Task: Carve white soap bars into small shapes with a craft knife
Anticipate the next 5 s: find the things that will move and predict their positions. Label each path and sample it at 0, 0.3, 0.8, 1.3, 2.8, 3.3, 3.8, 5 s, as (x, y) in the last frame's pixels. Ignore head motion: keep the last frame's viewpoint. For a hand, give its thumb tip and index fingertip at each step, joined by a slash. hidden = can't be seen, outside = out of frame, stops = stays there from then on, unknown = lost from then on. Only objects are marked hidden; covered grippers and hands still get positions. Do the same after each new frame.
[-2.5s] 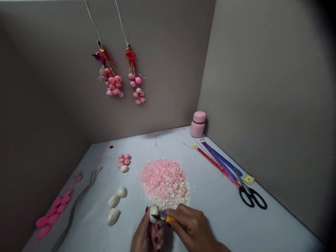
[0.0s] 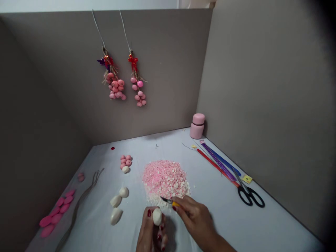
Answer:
yellow craft knife: (174, 204) (167, 221) (168, 216) (167, 219) (168, 221) (172, 207) (168, 222) (176, 203)
right hand: (175, 207)/(168, 203) (171, 222)/(162, 214) (171, 216)/(164, 212) (170, 222)/(161, 214) (170, 224)/(162, 216) (174, 209)/(167, 206) (170, 223)/(162, 216) (175, 207)/(169, 201)

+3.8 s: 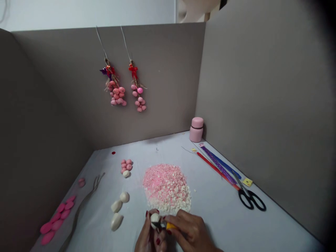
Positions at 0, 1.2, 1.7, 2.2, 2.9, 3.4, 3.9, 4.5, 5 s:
small white soap piece: hidden (151, 221) (155, 219) (159, 217) (156, 215) (155, 219) (155, 223) (154, 225) (155, 227)
yellow craft knife: (169, 226) (176, 207) (169, 223) (175, 209) (176, 209) (169, 228) (167, 229) (169, 226) (171, 215)
right hand: (171, 227)/(163, 221) (176, 210)/(169, 206) (173, 221)/(165, 214) (175, 213)/(169, 206) (176, 212)/(170, 207) (170, 229)/(161, 221) (168, 230)/(161, 226) (170, 226)/(161, 220) (172, 217)/(165, 214)

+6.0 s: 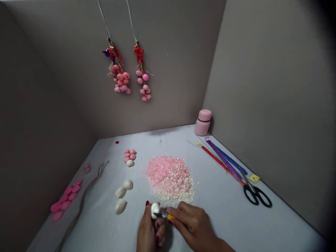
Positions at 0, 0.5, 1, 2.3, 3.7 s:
small white soap piece: (155, 210) (156, 208) (159, 204) stops
yellow craft knife: (170, 216) (173, 211) (175, 209) (178, 201) (178, 200)
left hand: (151, 198)/(160, 212) (151, 200)/(161, 201) (161, 203)/(165, 203) (162, 204)/(163, 206) (162, 203)/(162, 196)
right hand: (171, 219)/(164, 212) (175, 212)/(167, 206) (176, 211)/(168, 205) (179, 204)/(172, 199) (178, 203)/(171, 198)

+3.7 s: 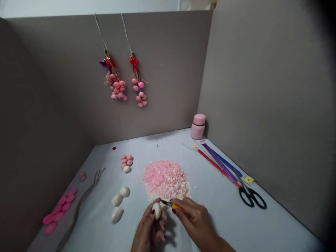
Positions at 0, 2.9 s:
left hand: (159, 209)/(159, 202) (159, 207)/(161, 210)

